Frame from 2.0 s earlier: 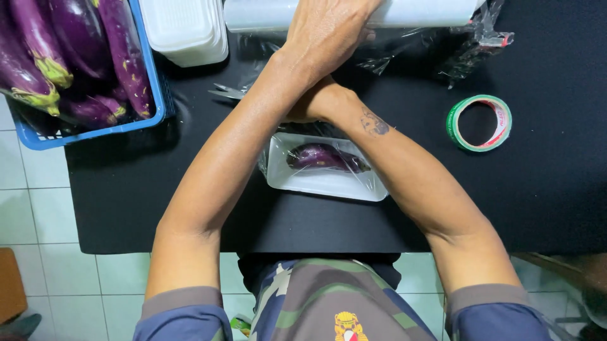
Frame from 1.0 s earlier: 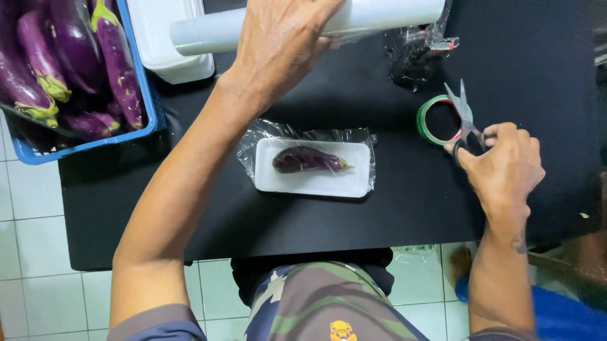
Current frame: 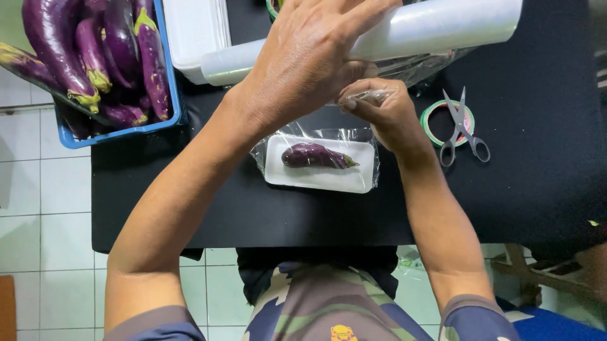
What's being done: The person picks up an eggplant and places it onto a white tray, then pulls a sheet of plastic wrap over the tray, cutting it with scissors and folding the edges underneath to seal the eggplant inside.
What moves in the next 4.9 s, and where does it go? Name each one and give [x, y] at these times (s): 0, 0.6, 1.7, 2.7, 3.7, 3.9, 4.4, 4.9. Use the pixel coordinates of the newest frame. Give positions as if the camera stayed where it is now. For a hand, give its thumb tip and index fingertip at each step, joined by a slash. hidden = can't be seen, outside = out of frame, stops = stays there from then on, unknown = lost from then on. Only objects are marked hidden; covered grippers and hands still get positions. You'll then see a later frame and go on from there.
roll of plastic wrap: [365, 40] [344, 27] [375, 21] [363, 38] [358, 41] [362, 42] [400, 36] [402, 36]
left hand: [366, 62]/[393, 1] [364, 49]/outside [245, 59]/[259, 23] [252, 92]/[256, 89] [301, 97]/[298, 70] [309, 82]/[314, 80] [315, 112]/[316, 113] [285, 67]/[287, 56]
right hand: [343, 103]/[339, 101] [385, 112]/[398, 75] [457, 88]/[453, 31] [406, 73]/[403, 45] [398, 81]/[396, 36] [400, 79]/[394, 39] [405, 55]/[406, 20] [410, 61]/[410, 22]

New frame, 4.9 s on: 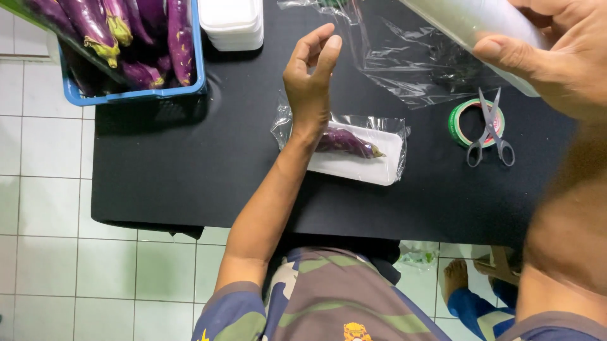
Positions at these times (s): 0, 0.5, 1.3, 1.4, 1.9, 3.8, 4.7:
roll of plastic wrap: [469, 23] [458, 24] [456, 21] [458, 20] [438, 19] [351, 21] [349, 27]
left hand: [335, 41]/[333, 30] [323, 57]/[320, 55] [304, 24]/[310, 26] [299, 32]/[300, 31] [295, 44]/[301, 26] [266, 106]/[269, 101] [282, 90]/[295, 59]
right hand: [475, 50]/[479, 8] [463, 44]/[466, 6] [463, 45]/[464, 8] [464, 38]/outside [458, 48]/[457, 10] [377, 32]/[388, 16] [405, 127]/[404, 128]

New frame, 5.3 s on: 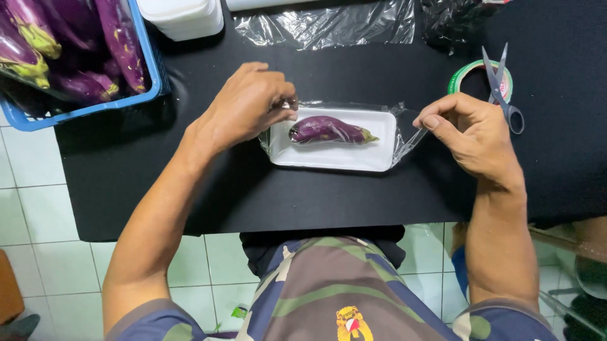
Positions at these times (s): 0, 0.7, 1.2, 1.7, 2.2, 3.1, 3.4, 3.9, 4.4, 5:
clear plastic wrap sheet: [337, 131] [330, 180] [333, 181] [329, 180] [334, 169] [335, 162] [340, 157] stops
white foam tray with eggplant: [333, 138] [333, 138] [333, 138] [333, 138] [334, 129] [333, 120] [335, 112] [336, 112] [336, 114] [338, 118]
left hand: [295, 118]/[292, 109] [271, 230]/[275, 240] [274, 190]/[262, 179] [261, 116]/[261, 116] [255, 107]/[257, 115] [257, 93]/[255, 98] [253, 91]/[252, 99] [272, 120]/[261, 127] [279, 126]/[270, 135] [276, 120]/[267, 124]
right hand: [425, 118]/[421, 121] [402, 234]/[397, 233] [424, 185]/[425, 181] [405, 120]/[402, 121] [419, 86]/[421, 98] [405, 65]/[409, 71] [417, 62]/[421, 68] [406, 102]/[409, 107] [401, 108]/[400, 113] [408, 108]/[407, 113]

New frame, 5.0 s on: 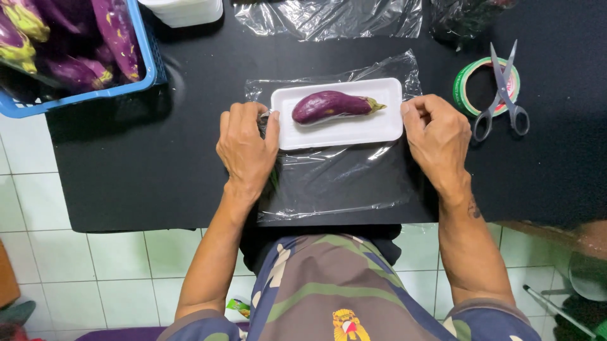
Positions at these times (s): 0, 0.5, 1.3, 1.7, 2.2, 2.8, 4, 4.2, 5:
left hand: [273, 114]/[263, 117] [277, 86]/[272, 83] [274, 70]/[272, 77] [273, 71]/[269, 79] [274, 70]/[269, 78] [259, 59]/[260, 75] [256, 127]/[230, 82] [253, 129]/[227, 86] [249, 125]/[231, 99]
right hand: [409, 105]/[408, 110] [384, 70]/[381, 54] [376, 70]/[376, 72] [365, 91]/[371, 84] [353, 127]/[340, 131] [372, 121]/[371, 118] [258, 84]/[267, 78] [259, 78]/[268, 79] [247, 79]/[252, 80]

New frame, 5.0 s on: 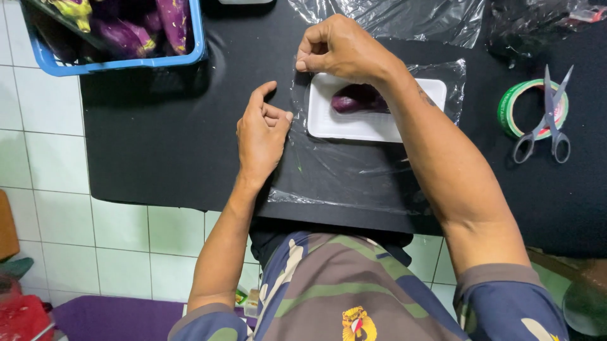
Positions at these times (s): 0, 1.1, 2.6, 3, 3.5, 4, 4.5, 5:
left hand: [288, 115]/[274, 85] [293, 73]/[296, 44] [318, 58]/[320, 62] [310, 62]/[320, 66] [304, 57]/[313, 72] [295, 83]/[301, 76] [361, 67]/[349, 70] [368, 78]/[357, 77]
right hand: [296, 67]/[301, 69] [478, 30]/[474, 20] [445, 78]/[444, 75] [463, 85]/[446, 87] [458, 100]/[448, 95] [477, 111]/[473, 112] [392, 66]/[407, 78] [379, 80]/[393, 83]

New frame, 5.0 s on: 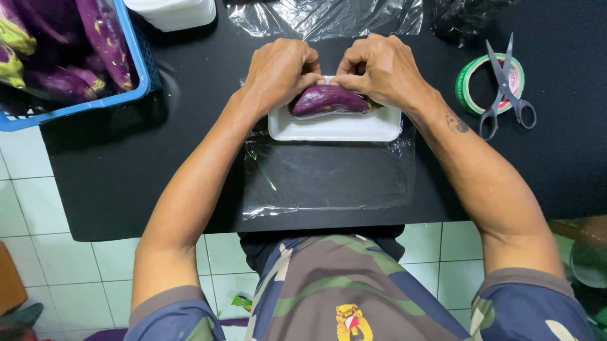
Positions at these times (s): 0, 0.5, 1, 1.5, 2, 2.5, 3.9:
clear plastic wrap sheet: [330, 150] [331, 151] [331, 151] [330, 151] [332, 151] [334, 152] [346, 135]
left hand: [323, 80]/[311, 80] [329, 84]/[309, 79] [301, 76]/[291, 80] [301, 84]/[291, 81] [287, 80]/[278, 85] [282, 84]/[275, 85] [244, 142]/[245, 148]
right hand: [332, 80]/[346, 81] [337, 86]/[342, 83] [329, 87]/[342, 83] [353, 81]/[358, 82] [386, 75]/[389, 80] [392, 74]/[390, 71] [473, 127]/[478, 130]

